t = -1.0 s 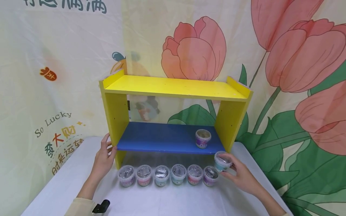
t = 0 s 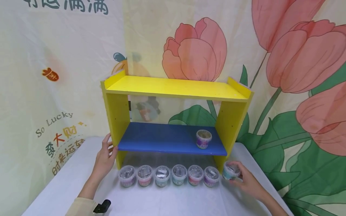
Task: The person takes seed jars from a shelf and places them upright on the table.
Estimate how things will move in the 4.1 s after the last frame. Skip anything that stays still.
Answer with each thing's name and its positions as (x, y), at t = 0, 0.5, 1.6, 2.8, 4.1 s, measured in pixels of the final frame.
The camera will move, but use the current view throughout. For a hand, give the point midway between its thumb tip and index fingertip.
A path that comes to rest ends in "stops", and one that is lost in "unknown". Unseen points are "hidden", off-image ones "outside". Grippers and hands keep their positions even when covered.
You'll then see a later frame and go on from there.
seed jar with teal label: (231, 171) (229, 175) (227, 177) stops
right hand: (227, 174) (225, 177) (223, 180) (209, 144) (199, 140)

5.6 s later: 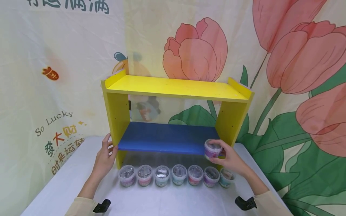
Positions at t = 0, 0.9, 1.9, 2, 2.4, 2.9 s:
seed jar with purple label: (212, 149) (236, 162) (247, 171) (247, 172) (245, 176) (243, 179)
right hand: (209, 152) (232, 164) (244, 171) (244, 173) (241, 176) (238, 180)

